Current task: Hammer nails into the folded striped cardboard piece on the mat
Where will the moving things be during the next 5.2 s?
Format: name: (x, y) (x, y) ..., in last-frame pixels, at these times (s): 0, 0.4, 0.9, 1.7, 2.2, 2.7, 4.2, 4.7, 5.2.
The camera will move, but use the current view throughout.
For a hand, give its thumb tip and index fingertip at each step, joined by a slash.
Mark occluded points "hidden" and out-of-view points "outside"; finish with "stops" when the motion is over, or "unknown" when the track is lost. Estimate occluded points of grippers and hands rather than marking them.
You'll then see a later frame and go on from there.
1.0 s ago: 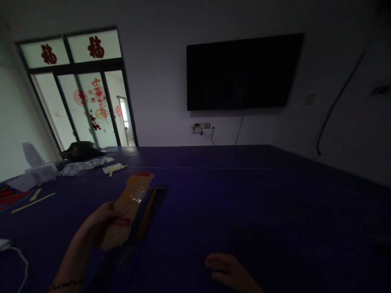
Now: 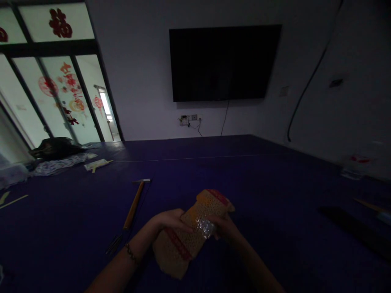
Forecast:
folded brown cardboard with red stripes: (192, 230) (187, 212) (190, 226) stops
wooden-handled hammer: (135, 203) (135, 203) (135, 203) (135, 203) (138, 200) (175, 210) (232, 208) stops
left hand: (195, 232)/(197, 222) (188, 207)/(191, 208) (204, 256)/(205, 241) (182, 215)/(180, 203) (144, 203)/(141, 204) (173, 214)/(179, 225) (108, 256)/(116, 258) unknown
right hand: (207, 213)/(207, 213) (198, 223)/(195, 219) (206, 221)/(203, 219) (211, 210)/(210, 200) (214, 206)/(212, 205) (196, 216)/(188, 212) (228, 207)/(231, 213) stops

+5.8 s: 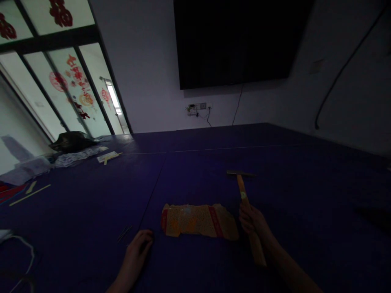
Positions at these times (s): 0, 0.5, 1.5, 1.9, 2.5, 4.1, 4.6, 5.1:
thin metal nail: hidden (151, 218) (186, 219) (218, 211) (216, 213) (218, 210) stops
left hand: (154, 240)/(153, 245) (151, 217)/(153, 222) (183, 216)/(185, 217) (221, 213)/(219, 213) (217, 213)/(218, 216) (218, 214)/(219, 215) stops

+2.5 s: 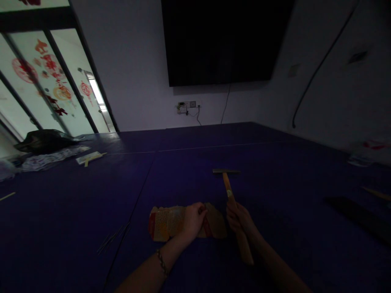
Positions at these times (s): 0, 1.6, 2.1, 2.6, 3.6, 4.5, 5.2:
wooden-handled hammer: (234, 208) hidden hidden hidden (242, 208) (239, 211) (239, 210)
left hand: (206, 212)/(207, 215) (208, 213)/(208, 214) (209, 213)/(208, 214) (209, 213)/(210, 213) (139, 231)/(144, 229) (131, 230)/(133, 233) (192, 207)/(192, 210)

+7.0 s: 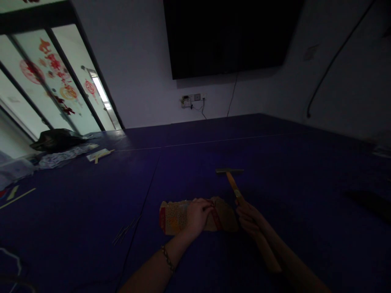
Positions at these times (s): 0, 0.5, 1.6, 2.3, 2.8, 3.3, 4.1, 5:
wooden-handled hammer: (246, 210) (244, 209) (232, 236) (233, 232) (253, 202) (256, 202) (245, 207) (245, 208)
left hand: (212, 209)/(214, 208) (212, 209)/(213, 209) (212, 210)/(212, 207) (213, 209)/(215, 208) (215, 211)/(213, 206) (209, 206)/(205, 198) (138, 218)/(142, 217) (154, 206)/(155, 207)
right hand: (239, 208)/(236, 204) (236, 210)/(235, 208) (237, 269)/(231, 250) (237, 267)/(232, 247) (244, 208)/(243, 201) (248, 201)/(250, 200) (237, 207)/(236, 202) (238, 207)/(235, 202)

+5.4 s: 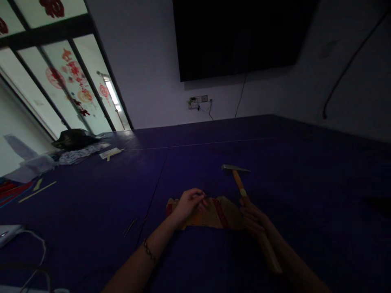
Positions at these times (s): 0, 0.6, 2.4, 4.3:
thin metal nail: (205, 199) (214, 205) (218, 206) hidden
left hand: (205, 196)/(205, 197) (215, 206)/(216, 207) (218, 208)/(218, 208) unknown

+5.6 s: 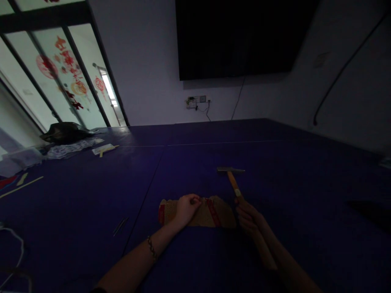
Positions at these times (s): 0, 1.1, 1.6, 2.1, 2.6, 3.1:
wooden-handled hammer: (244, 208) (244, 210) (243, 211) (242, 211) (229, 221) (226, 230)
left hand: (200, 203)/(201, 201) (201, 206)/(202, 206) (203, 207)/(205, 207) (204, 208)/(206, 209) stops
right hand: (239, 205)/(236, 204) (237, 206)/(236, 205) (239, 209)/(234, 206) (236, 209)/(233, 207) (230, 249)/(225, 238) (231, 262)/(226, 247)

